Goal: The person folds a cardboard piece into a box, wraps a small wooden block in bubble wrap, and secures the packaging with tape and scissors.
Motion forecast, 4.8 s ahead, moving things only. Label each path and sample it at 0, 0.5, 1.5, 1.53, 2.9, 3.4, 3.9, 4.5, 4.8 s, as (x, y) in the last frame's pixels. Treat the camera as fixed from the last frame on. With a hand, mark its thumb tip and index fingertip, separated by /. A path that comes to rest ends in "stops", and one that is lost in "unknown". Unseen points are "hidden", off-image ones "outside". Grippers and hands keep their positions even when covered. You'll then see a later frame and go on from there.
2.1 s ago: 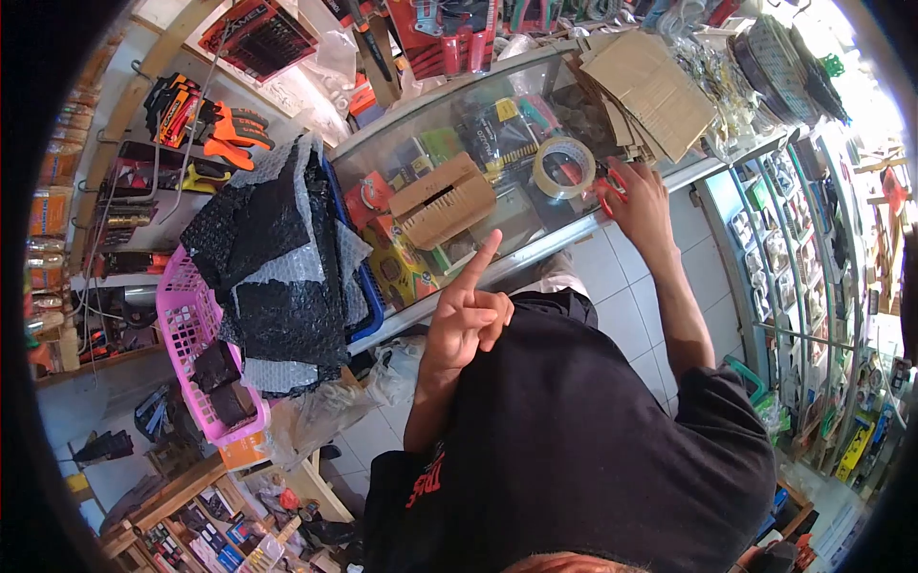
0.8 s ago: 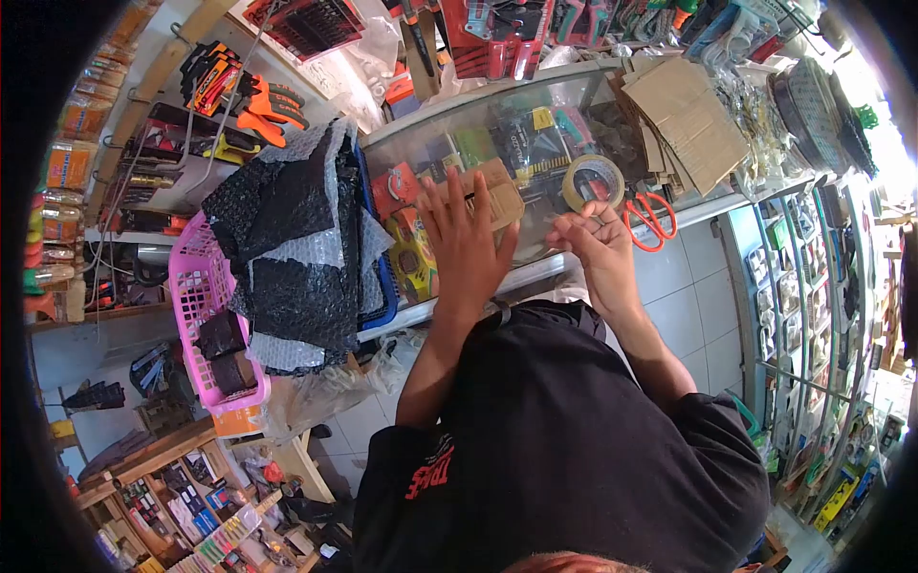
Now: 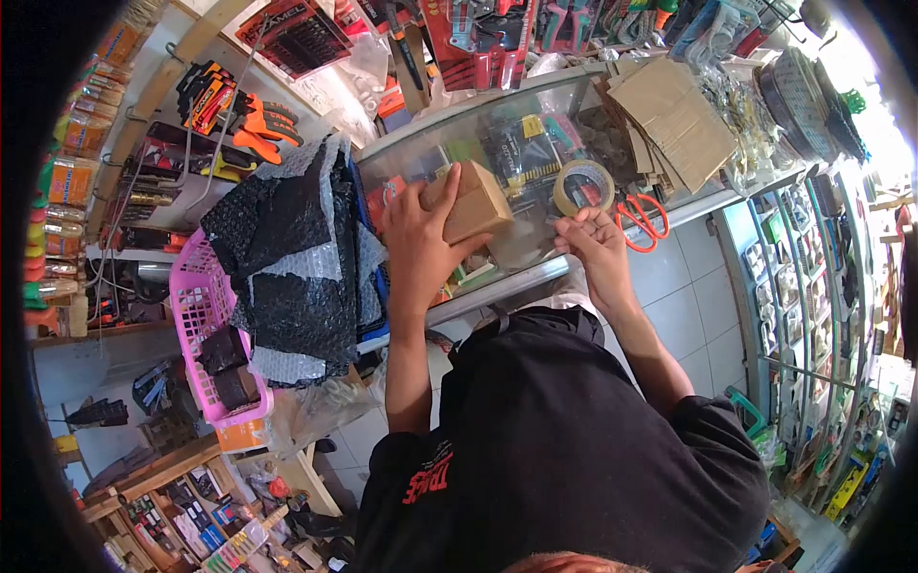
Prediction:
small brown cardboard box: (468, 205) (475, 233) (466, 233) stops
left hand: (493, 245)/(473, 169) (494, 263)/(489, 194) (515, 260)/(491, 210) (514, 260)/(491, 210) (510, 265)/(504, 217) (486, 262)/(452, 207) (480, 263)/(460, 217) (482, 263)/(459, 219) (483, 266)/(411, 225)
right hand: (567, 225)/(575, 217) (556, 224)/(564, 216) (526, 216)/(533, 200) (525, 216)/(531, 199) (509, 256)/(513, 221) (510, 258)/(527, 206) (517, 259)/(507, 221) (511, 267)/(504, 214) (534, 250)/(537, 184)

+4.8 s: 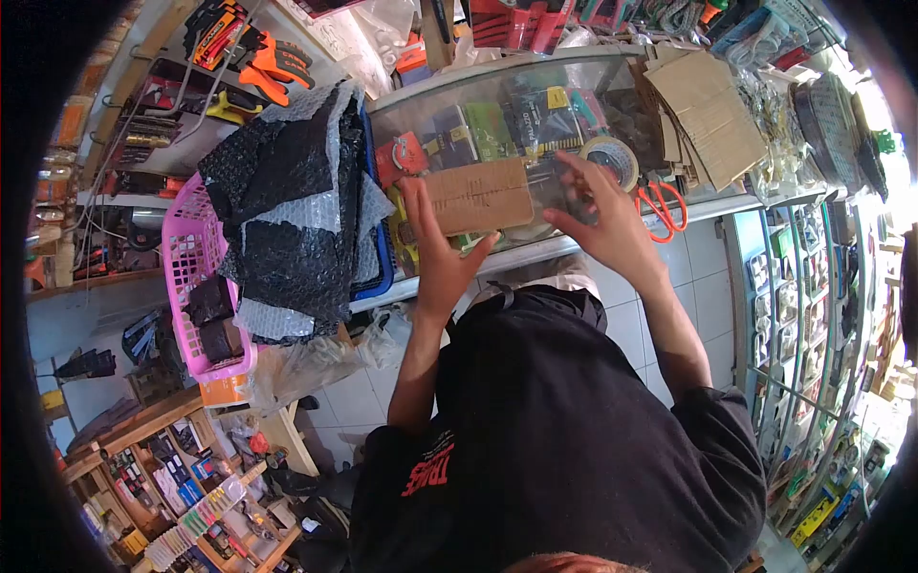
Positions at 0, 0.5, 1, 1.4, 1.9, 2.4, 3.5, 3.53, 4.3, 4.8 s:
small brown cardboard box: (478, 198) (479, 194) (492, 206) (506, 200) (542, 179) (551, 165) hidden hidden (565, 172) (565, 172)
clear bubble wrap sheet: hidden hidden hidden hidden hidden hidden hidden hidden (260, 227) (215, 294)
black bubble wrap sheet: (283, 165) (283, 165) (283, 165) (283, 165) (283, 165) (283, 165) (286, 225) (271, 201) (252, 142) (261, 156)
left hand: (493, 233)/(422, 180) (481, 241)/(415, 204) (479, 230)/(436, 193) (490, 224)/(460, 185) (526, 201)/(498, 161) (328, 191)/(289, 164) (296, 289)/(234, 259) (283, 293)/(222, 271) (251, 243)/(222, 239) (190, 350)/(174, 355)
right hand: (552, 222)/(563, 154) (517, 226)/(518, 148) (544, 164)/(528, 222) (565, 189)/(577, 179) (557, 226)/(555, 167) (535, 212)/(548, 151) (294, 187)/(275, 179) (288, 172)/(271, 163) (296, 110)/(278, 96) (300, 113)/(285, 97)

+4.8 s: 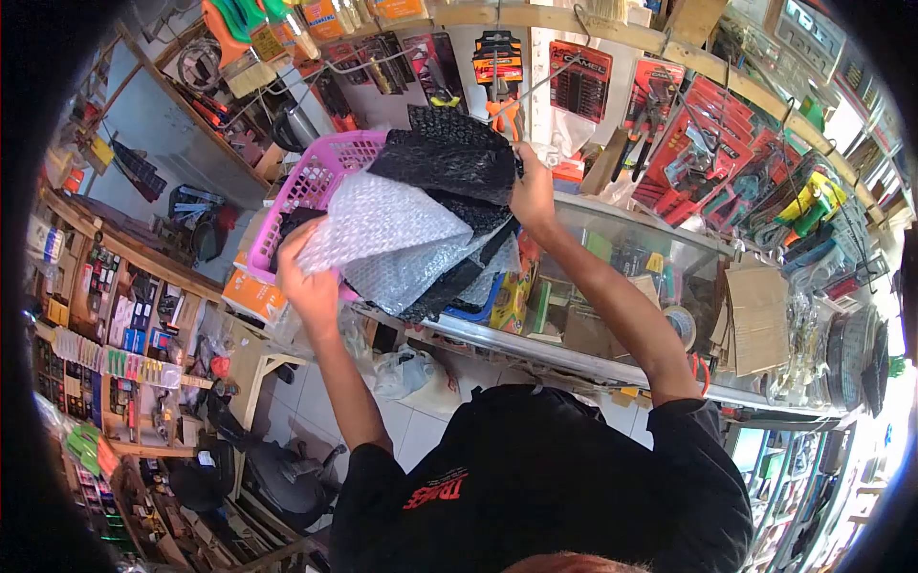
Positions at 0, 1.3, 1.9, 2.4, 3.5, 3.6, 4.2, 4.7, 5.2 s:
small brown cardboard box: (635, 298) (635, 298) (635, 298) (635, 298) (679, 304) (693, 311) (715, 335) stops
clear bubble wrap sheet: (380, 222) (569, 300) (593, 312) (589, 328) (600, 304) (609, 306) (614, 318) (628, 347) (590, 305)
black bubble wrap sheet: (448, 165) (457, 181) stops
left hand: (321, 238)/(309, 228) (567, 215)/(602, 192) (559, 225)/(589, 228) (559, 335)/(556, 297) (569, 295)/(560, 243) (589, 288)/(588, 247) (574, 343)/(582, 305) (596, 387)/(612, 336) (570, 322)/(558, 282)
right hand: (508, 162)/(506, 144) (579, 386)/(589, 310) (626, 334)/(620, 329) (657, 359)/(669, 350) (720, 330)/(696, 315) (731, 341)/(703, 323) (751, 362)/(727, 339) stops

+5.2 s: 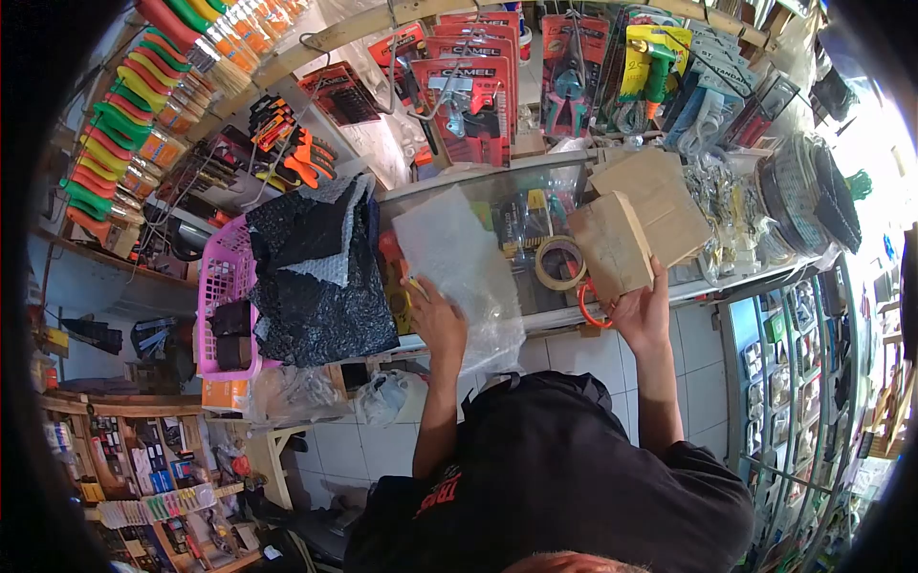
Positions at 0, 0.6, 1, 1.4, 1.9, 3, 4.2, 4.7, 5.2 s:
small brown cardboard box: (611, 246) (603, 251) (593, 250) (491, 244) (458, 268) (464, 271) (471, 286) stops
clear bubble wrap sheet: (462, 278) (472, 254) (466, 250) (467, 280) (466, 261) (466, 265) (455, 251) stops
left hand: (450, 301)/(422, 273) (486, 237)/(466, 207) (515, 321)/(498, 283) (496, 352)/(493, 322) (484, 346)/(487, 328) (481, 361)/(488, 347) (464, 281)/(453, 267) (467, 319)/(454, 294) (467, 314)/(451, 285)
right hand: (657, 258)/(621, 249) (647, 262)/(613, 251) (635, 262)/(605, 251) (527, 241)/(513, 229) (492, 288)/(468, 254) (501, 292)/(474, 261) (487, 288)/(495, 277) (490, 284)/(490, 271) (505, 320)/(487, 291)

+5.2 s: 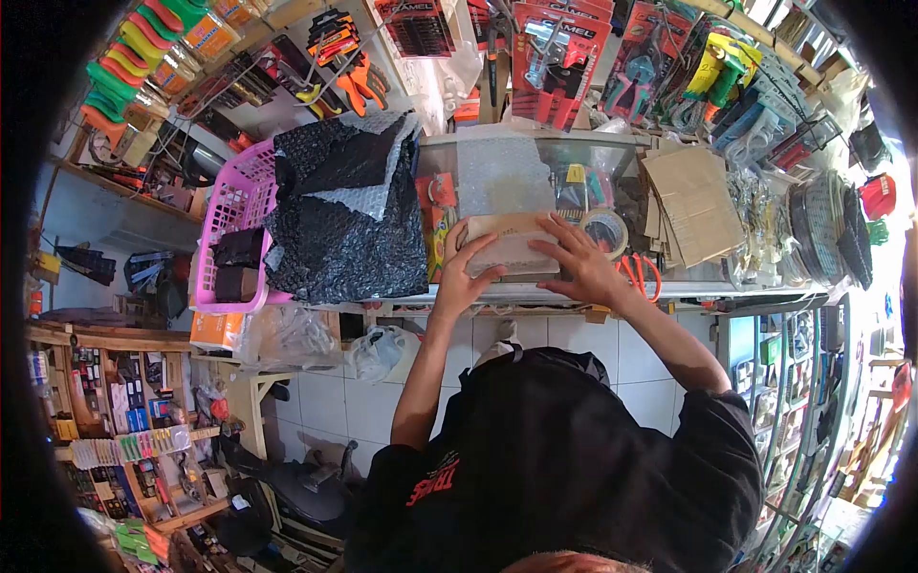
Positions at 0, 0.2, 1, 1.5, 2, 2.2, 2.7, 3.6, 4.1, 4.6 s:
clear bubble wrap sheet: (506, 205) (506, 202) (512, 224) (508, 224) (506, 222) (507, 230) (508, 221) stops
left hand: (505, 270)/(493, 237) (506, 265)/(494, 233) (503, 236)/(495, 243) (501, 237)/(488, 241) (494, 230)/(489, 228) (474, 219)/(454, 206) (521, 275)/(497, 238) (545, 274)/(530, 229) stops
right hand: (544, 282)/(534, 248) (547, 267)/(536, 230) (547, 238)/(547, 237) (535, 261)/(533, 217) (534, 284)/(515, 246) (532, 272)/(517, 236) (520, 230)/(512, 215) (513, 214)/(507, 208) (510, 193)/(512, 168) (527, 199)/(510, 177)

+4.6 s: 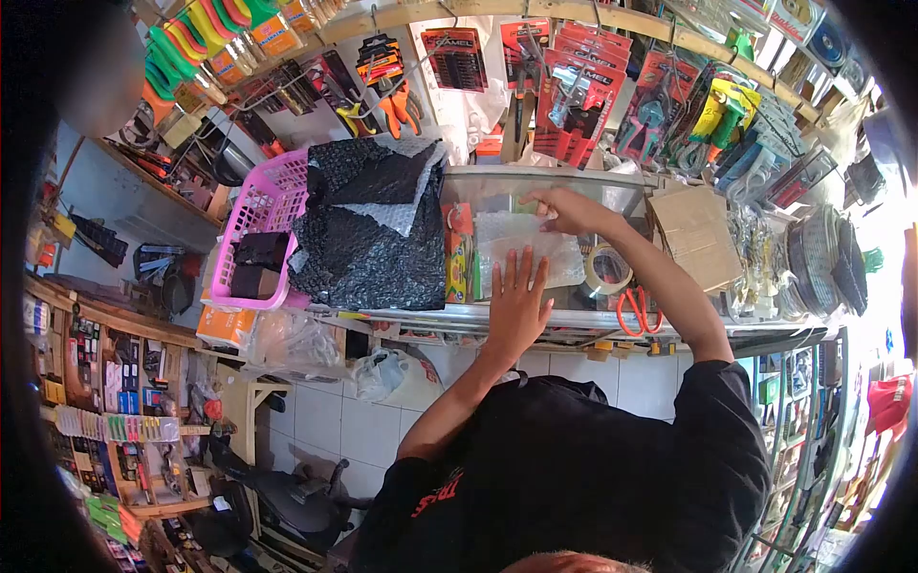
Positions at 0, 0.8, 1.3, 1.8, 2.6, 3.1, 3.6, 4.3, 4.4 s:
small brown cardboard box: (528, 264) (532, 268) (533, 269) (533, 227) stops
clear bubble wrap sheet: (526, 248) (532, 265) (533, 268) (531, 223) (536, 232) (534, 230) (534, 230) (538, 226) (540, 226)
left hand: (549, 303)/(545, 258) (518, 244)/(511, 222) (519, 243)/(511, 238) (508, 227)/(515, 215) (519, 262)/(537, 227) (518, 257)/(536, 235) (522, 264)/(535, 239) (525, 256)/(539, 215) (525, 256)/(542, 214)
right hand: (542, 229)/(528, 208) (547, 250)/(543, 238) (549, 247)/(546, 238) (555, 223)/(550, 214) (560, 265)/(552, 252) (559, 257)/(541, 230) (556, 266)/(544, 237) (566, 257)/(550, 222) (564, 255)/(550, 221)

